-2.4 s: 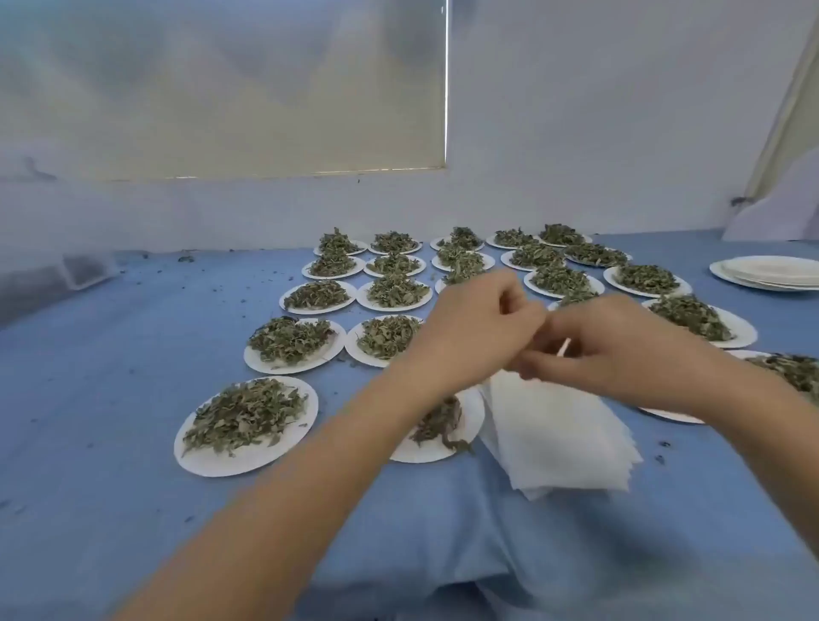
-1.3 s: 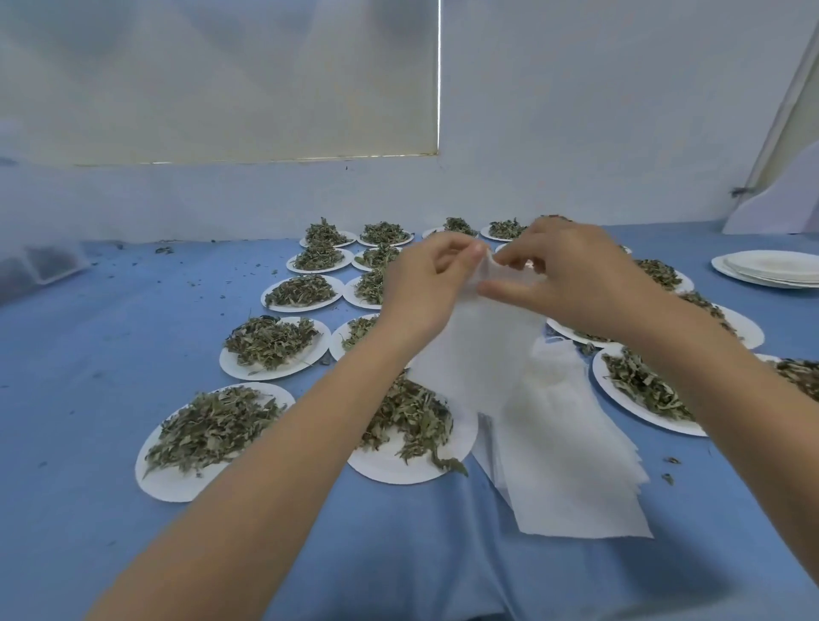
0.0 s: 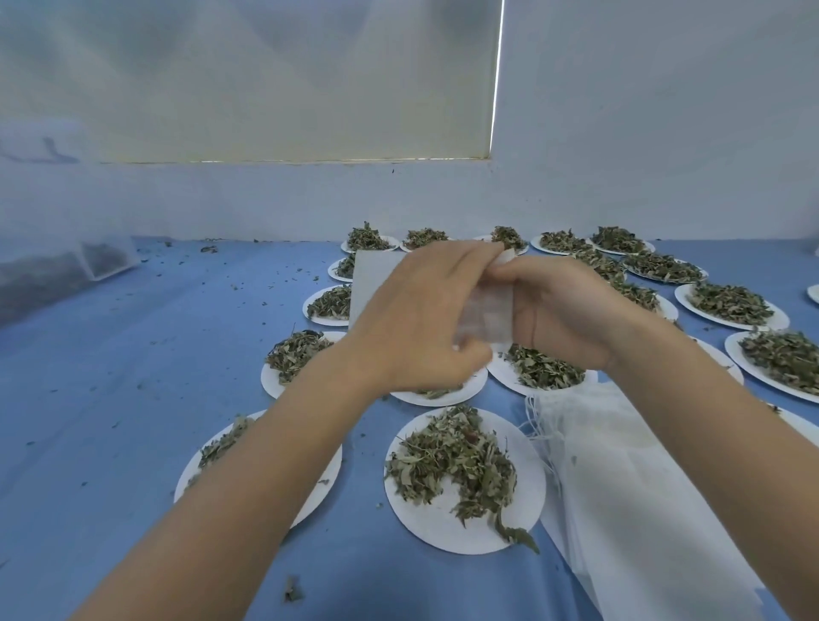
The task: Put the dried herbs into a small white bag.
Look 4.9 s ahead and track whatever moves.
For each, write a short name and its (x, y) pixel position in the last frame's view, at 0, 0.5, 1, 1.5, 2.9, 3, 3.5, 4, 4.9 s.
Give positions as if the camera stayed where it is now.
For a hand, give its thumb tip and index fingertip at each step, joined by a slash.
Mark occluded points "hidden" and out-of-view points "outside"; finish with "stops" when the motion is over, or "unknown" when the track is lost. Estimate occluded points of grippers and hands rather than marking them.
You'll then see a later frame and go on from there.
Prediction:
small white drawstring bag: (467, 307) (420, 366) (391, 426) (397, 408) (431, 400) (423, 396) (427, 383) (432, 393) (404, 397)
bunch of dried herbs: (454, 466) (454, 466) (454, 466) (466, 418) (454, 401) (452, 401) (454, 386) (457, 468) (457, 468)
left hand: (475, 330)/(491, 251) (400, 385)/(408, 334) (391, 458)/(391, 404) (402, 430)/(404, 367) (443, 409)/(430, 381) (437, 407)/(428, 369) (448, 394)/(431, 354) (449, 401)/(440, 365) (390, 417)/(399, 375)
right hand: (477, 267)/(432, 276) (426, 324)/(409, 351) (466, 473)/(452, 417) (468, 406)/(457, 383) (448, 411)/(433, 377) (461, 398)/(439, 363) (442, 387)/(441, 358) (444, 399)/(437, 409) (464, 379)/(432, 373)

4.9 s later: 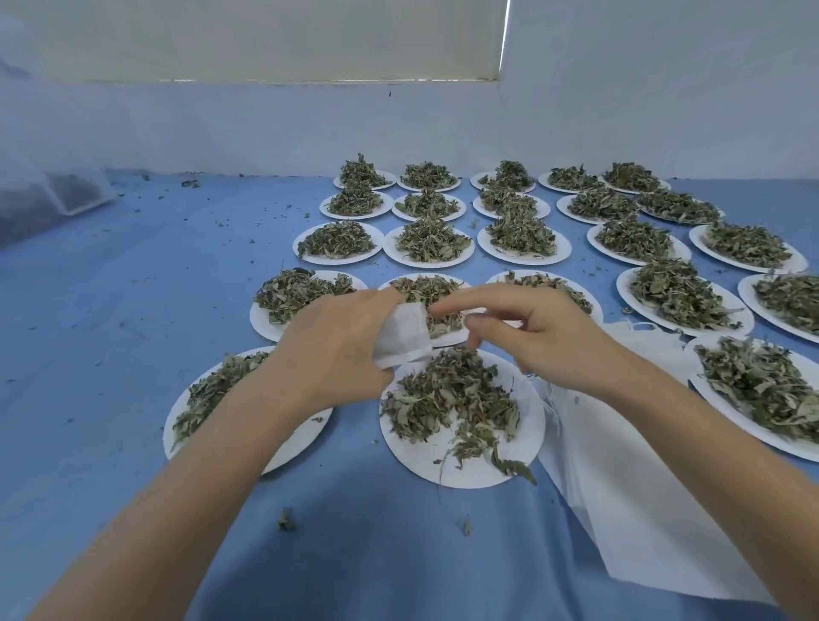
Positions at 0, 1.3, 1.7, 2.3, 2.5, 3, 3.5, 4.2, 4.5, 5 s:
small white drawstring bag: (401, 335) (413, 338) (417, 343) (401, 345) (408, 345) (397, 352) (412, 354) (428, 348) (428, 348) (413, 340)
bunch of dried herbs: (450, 403) (450, 403) (450, 403) (450, 403) (462, 396) (458, 363) (450, 360) (463, 414) stops
left hand: (385, 355)/(395, 312) (420, 360)/(416, 312) (433, 355)/(430, 319) (386, 367)/(403, 313) (395, 370)/(413, 313) (391, 379)/(399, 333) (421, 376)/(410, 347) (438, 368)/(422, 339) (442, 364)/(435, 323) (429, 364)/(411, 324)
right hand: (465, 315)/(431, 308) (430, 355)/(403, 315) (424, 345)/(411, 354) (445, 374)/(455, 344) (446, 399)/(468, 378) (462, 355)/(455, 349) (425, 345)/(417, 343) (446, 337)/(444, 305) (424, 325)/(426, 298) (433, 339)/(427, 294)

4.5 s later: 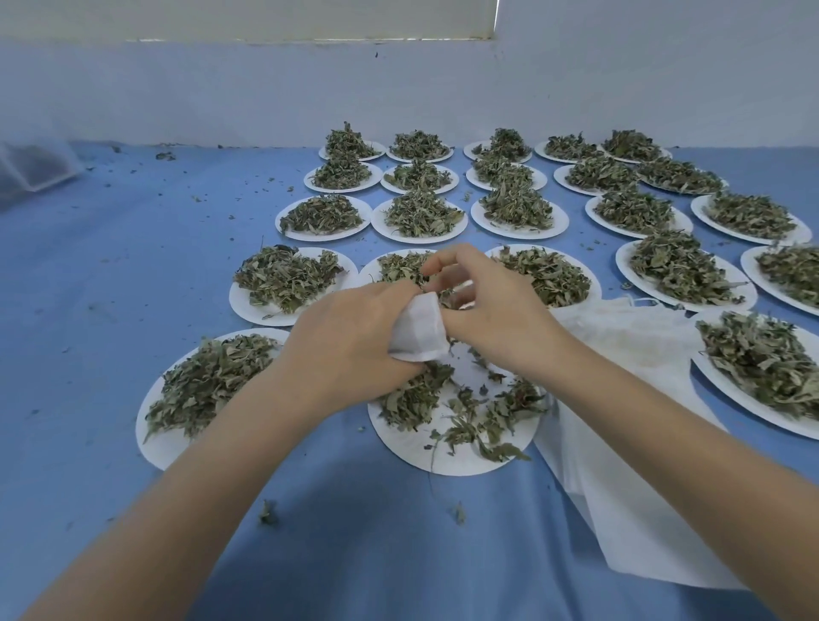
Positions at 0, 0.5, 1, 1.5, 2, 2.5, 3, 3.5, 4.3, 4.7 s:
small white drawstring bag: (417, 329) (400, 321) (406, 315) (411, 314) (411, 323) (444, 334) (418, 313) (391, 303) (391, 311) (397, 317)
left hand: (432, 346)/(424, 302) (418, 346)/(399, 303) (442, 346)/(422, 298) (447, 339)/(432, 293) (432, 367)/(434, 268) (456, 366)/(464, 288) (401, 343)/(406, 302) (380, 336)/(384, 296) (379, 344)/(382, 309) (389, 349)/(392, 310)
right hand: (413, 304)/(415, 275) (422, 319)/(415, 271) (423, 316)/(423, 290) (428, 314)/(420, 306) (428, 346)/(418, 330) (445, 356)/(424, 350) (470, 321)/(453, 301) (472, 419)/(482, 370) (470, 443)/(443, 343) (464, 403)/(442, 359)

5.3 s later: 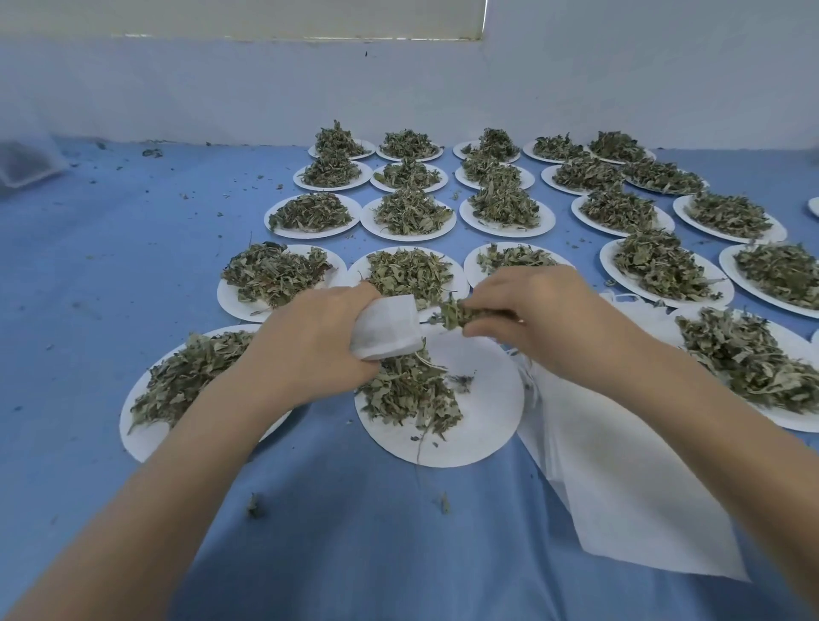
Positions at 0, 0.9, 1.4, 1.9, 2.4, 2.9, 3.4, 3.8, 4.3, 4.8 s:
small white drawstring bag: (385, 328) (410, 315) (423, 318) (404, 301) (378, 284) (349, 288) (329, 294) (350, 331) (393, 315) (414, 315)
bunch of dried herbs: (453, 314) (414, 393) (414, 393) (414, 393) (414, 393) (430, 383) (424, 378) (426, 342) (435, 326) (458, 417)
left hand: (378, 359)/(376, 320) (426, 349)/(420, 296) (440, 361)/(440, 284) (408, 343)/(410, 282) (378, 325)/(381, 273) (343, 326)/(346, 277) (321, 329)/(326, 281) (338, 361)/(345, 323) (387, 347)/(393, 289) (421, 343)/(410, 289)
right hand: (460, 321)/(448, 299) (438, 316)/(403, 294) (427, 344)/(401, 316) (455, 309)/(440, 281) (418, 338)/(408, 316) (405, 386)/(401, 349) (400, 374)/(391, 360) (423, 324)/(403, 309) (419, 314)/(401, 279) (441, 316)/(418, 276)

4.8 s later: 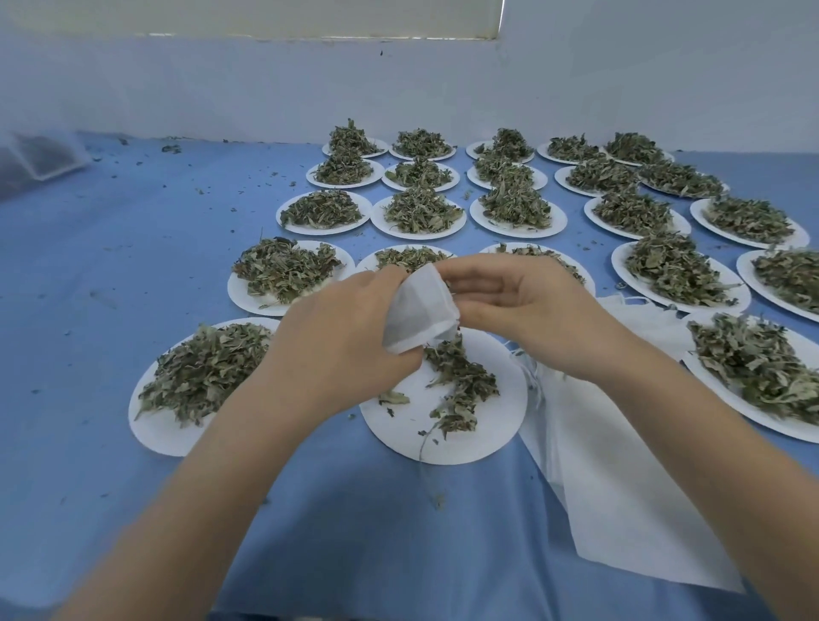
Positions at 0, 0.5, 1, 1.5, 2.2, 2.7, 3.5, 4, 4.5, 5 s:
small white drawstring bag: (417, 311) (414, 326) (426, 369) (394, 352) (385, 364) (337, 331) (374, 355) (407, 360) (393, 353) (390, 348)
bunch of dried herbs: (461, 382) (461, 382) (461, 382) (461, 382) (461, 382) (448, 377) (450, 337) (425, 344) (409, 336) (404, 315)
left hand: (424, 340)/(414, 286) (416, 349)/(403, 293) (434, 377)/(420, 313) (419, 374)/(389, 300) (400, 396)/(382, 337) (363, 356)/(328, 301) (390, 377)/(360, 314) (413, 379)/(387, 310) (419, 360)/(386, 312) (421, 353)/(388, 301)
right hand: (443, 313)/(422, 273) (424, 331)/(388, 319) (404, 372)/(394, 381) (410, 346)/(402, 299) (422, 328)/(410, 318) (425, 385)/(419, 344) (434, 358)/(424, 329) (410, 335)/(384, 330) (420, 349)/(382, 311) (400, 329)/(397, 337)

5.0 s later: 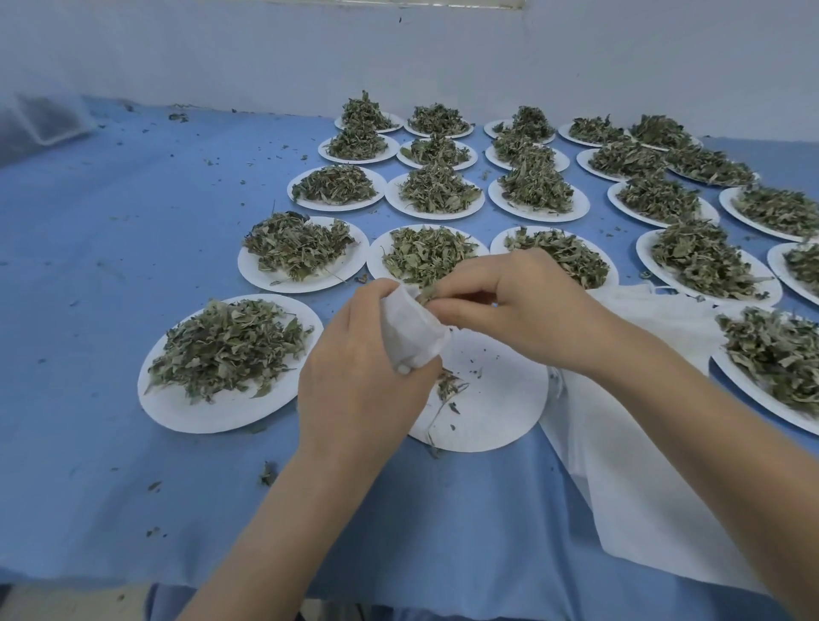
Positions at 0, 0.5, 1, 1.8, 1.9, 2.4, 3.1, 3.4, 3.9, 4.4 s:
small white drawstring bag: (411, 330) (431, 353) (430, 348) (390, 347) (386, 345) (374, 330) (353, 323) (337, 329) (361, 346) (392, 364)
bunch of dried herbs: (429, 296) hidden hidden (446, 398) (446, 398) (446, 398) (446, 398) (446, 398) (454, 376) (456, 402)
left hand: (444, 336)/(410, 280) (427, 361)/(416, 315) (430, 365)/(413, 302) (393, 373)/(362, 320) (391, 371)/(360, 316) (388, 357)/(351, 303) (370, 354)/(337, 299) (356, 361)/(322, 303) (364, 381)/(341, 331) (387, 390)/(362, 350)
right hand: (422, 311)/(418, 318) (428, 355)/(426, 373) (425, 352)/(407, 354) (435, 356)/(403, 356) (444, 367)/(407, 364) (459, 378)/(419, 377) (451, 348)/(449, 343) (434, 370)/(426, 349) (439, 390)/(427, 360) (450, 403)/(433, 393)

